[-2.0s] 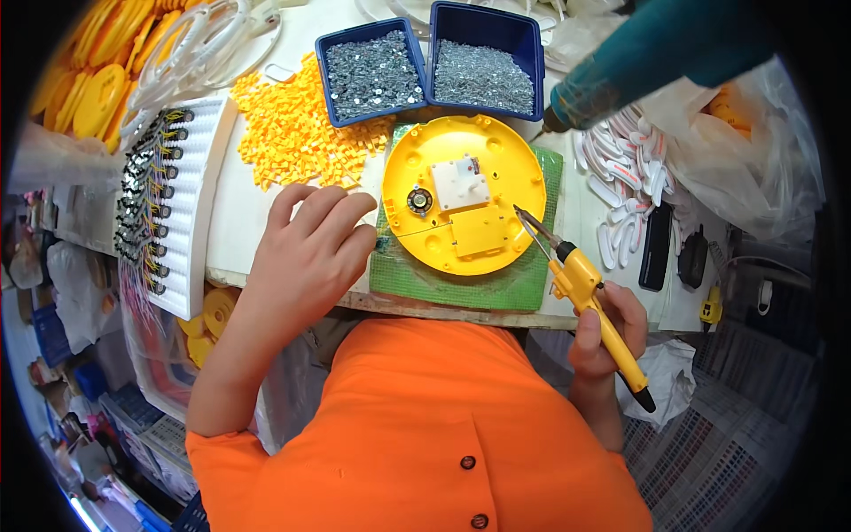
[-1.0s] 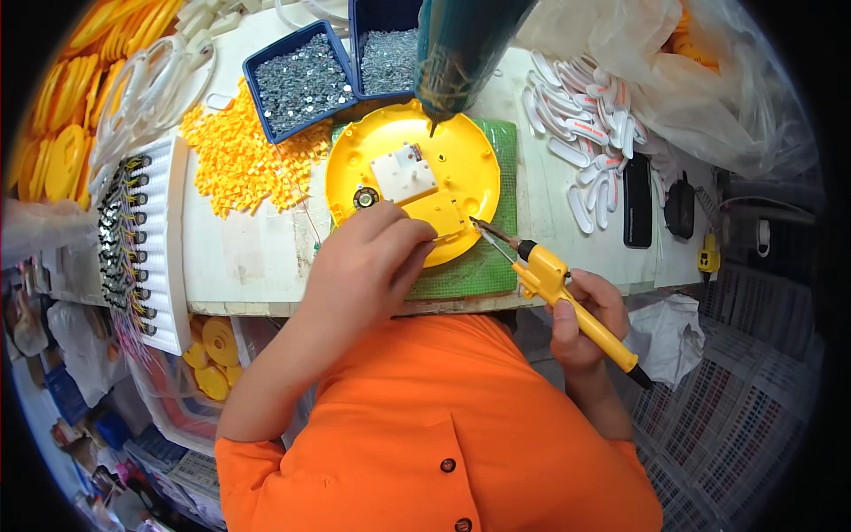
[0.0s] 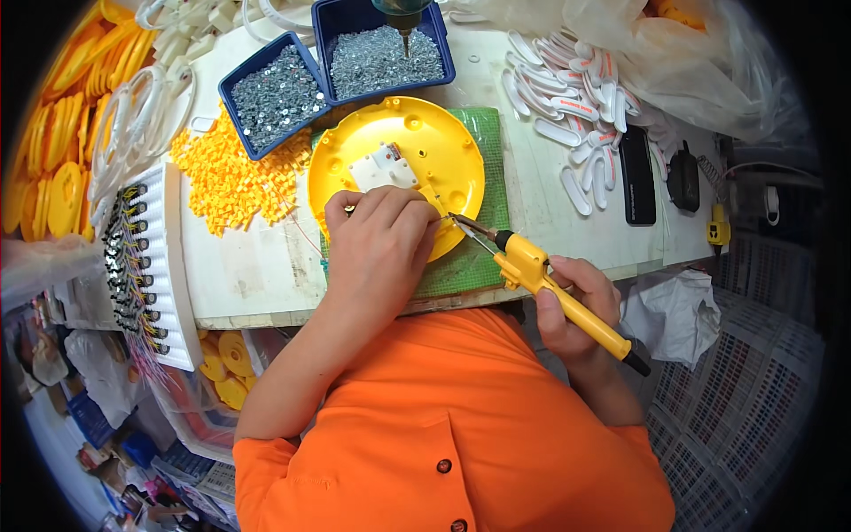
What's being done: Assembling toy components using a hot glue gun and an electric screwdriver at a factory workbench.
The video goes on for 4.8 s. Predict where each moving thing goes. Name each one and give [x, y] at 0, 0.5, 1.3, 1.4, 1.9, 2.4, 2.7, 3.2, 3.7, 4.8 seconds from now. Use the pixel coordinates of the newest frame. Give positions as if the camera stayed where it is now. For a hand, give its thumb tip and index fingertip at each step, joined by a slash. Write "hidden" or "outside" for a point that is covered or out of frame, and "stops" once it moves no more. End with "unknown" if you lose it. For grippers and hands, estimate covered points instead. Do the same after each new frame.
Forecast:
yellow soldering gun: [535, 273] [530, 274] [529, 276] [529, 276] [535, 275] [532, 276] [547, 265] [534, 276] [533, 274] [569, 260]
right hand: [538, 291]/[552, 262] [534, 293]/[549, 266] [536, 297]/[555, 271] [533, 299]/[554, 276] [540, 296]/[557, 266] [533, 301]/[554, 274] [550, 294]/[569, 261] [542, 296]/[556, 264] [544, 296]/[557, 263] [566, 288]/[609, 240]

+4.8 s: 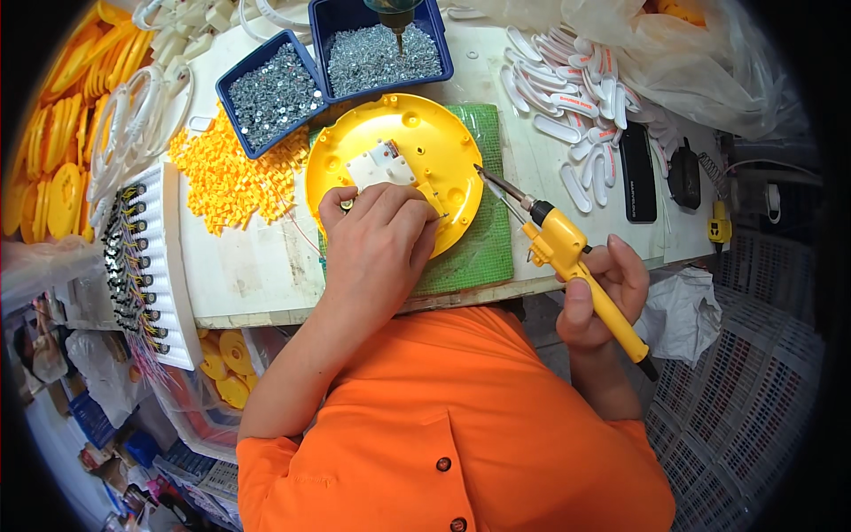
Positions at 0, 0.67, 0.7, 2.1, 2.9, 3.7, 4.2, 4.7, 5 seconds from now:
yellow soldering gun: [568, 257] [502, 138] [497, 142] [508, 174] [509, 190] [526, 210] [517, 217] [514, 209] [521, 203]
round yellow toy base with gearbox and speaker: [395, 176] [396, 181] [394, 182] [397, 217] stops
small green circuit board with thin wires: [323, 263] [334, 263] [334, 263] [300, 282] hidden hidden hidden hidden hidden
left hand: [425, 224]/[423, 219] [304, 260]/[313, 240] [305, 262]/[311, 242] [239, 244]/[236, 240] [443, 251]/[442, 237] [380, 204]/[368, 200] stops
right hand: [565, 285]/[608, 236] [484, 171]/[489, 128] [482, 171]/[484, 128] [489, 222]/[488, 183] [467, 245]/[494, 200] [538, 222]/[530, 191] [531, 227]/[518, 200] [533, 220]/[515, 196] [541, 215]/[522, 190]

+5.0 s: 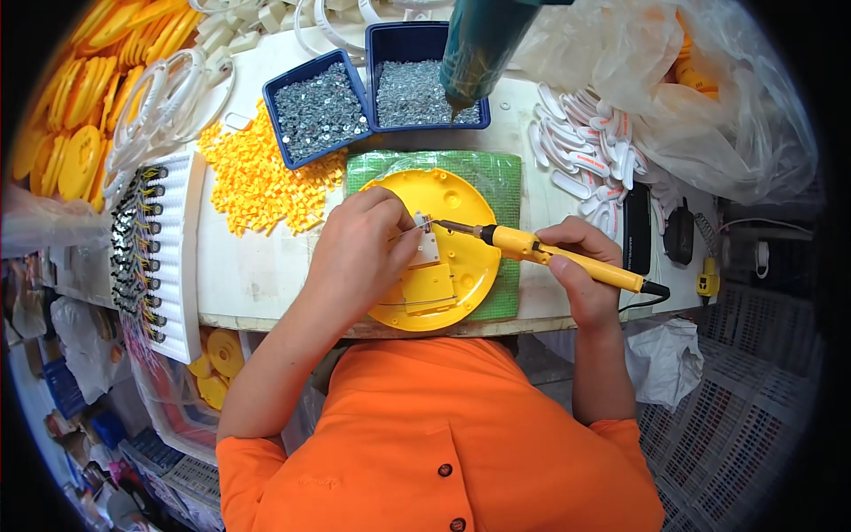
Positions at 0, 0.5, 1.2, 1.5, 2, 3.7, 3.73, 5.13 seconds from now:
right hand: [553, 263]/[538, 238] [545, 262]/[532, 241] [555, 257]/[542, 230] [546, 264]/[542, 232] [538, 265]/[532, 236] [552, 264]/[547, 233] [551, 265]/[547, 234] [535, 270]/[538, 252]

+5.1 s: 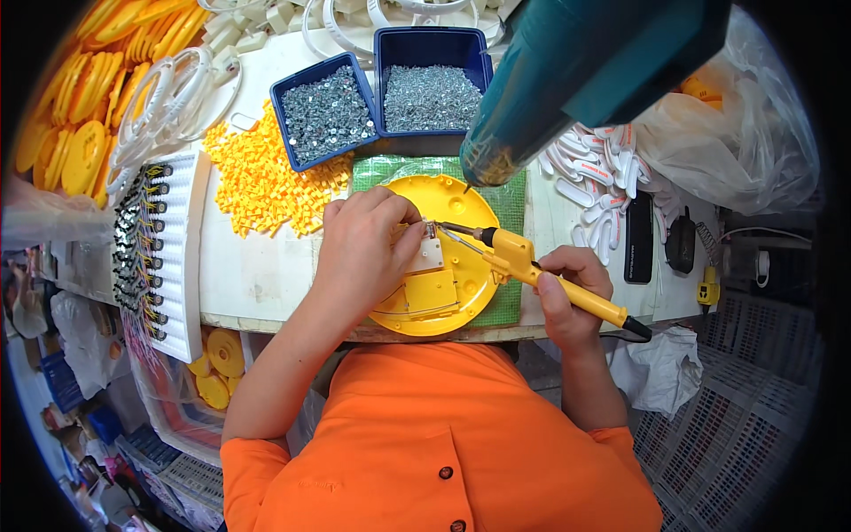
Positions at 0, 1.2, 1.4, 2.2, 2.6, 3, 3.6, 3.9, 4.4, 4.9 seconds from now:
yellow soldering gun: [529, 266] [535, 265] [533, 265] [538, 263] [553, 262] [559, 271] [543, 254] [542, 252] [539, 251] [555, 252]
left hand: [416, 228]/[406, 226] [415, 229]/[405, 226] [415, 229]/[405, 227] [410, 231]/[403, 213] [344, 271]/[335, 251] [402, 248]/[400, 240] [421, 238]/[412, 233] stops
right hand: [538, 277]/[541, 260] [547, 278]/[546, 242] [545, 277]/[544, 244] [549, 277]/[549, 242] [566, 275]/[566, 239] [568, 284]/[566, 247] [558, 269]/[550, 237] [558, 267]/[550, 236] [555, 264]/[554, 247] [573, 266]/[566, 230]

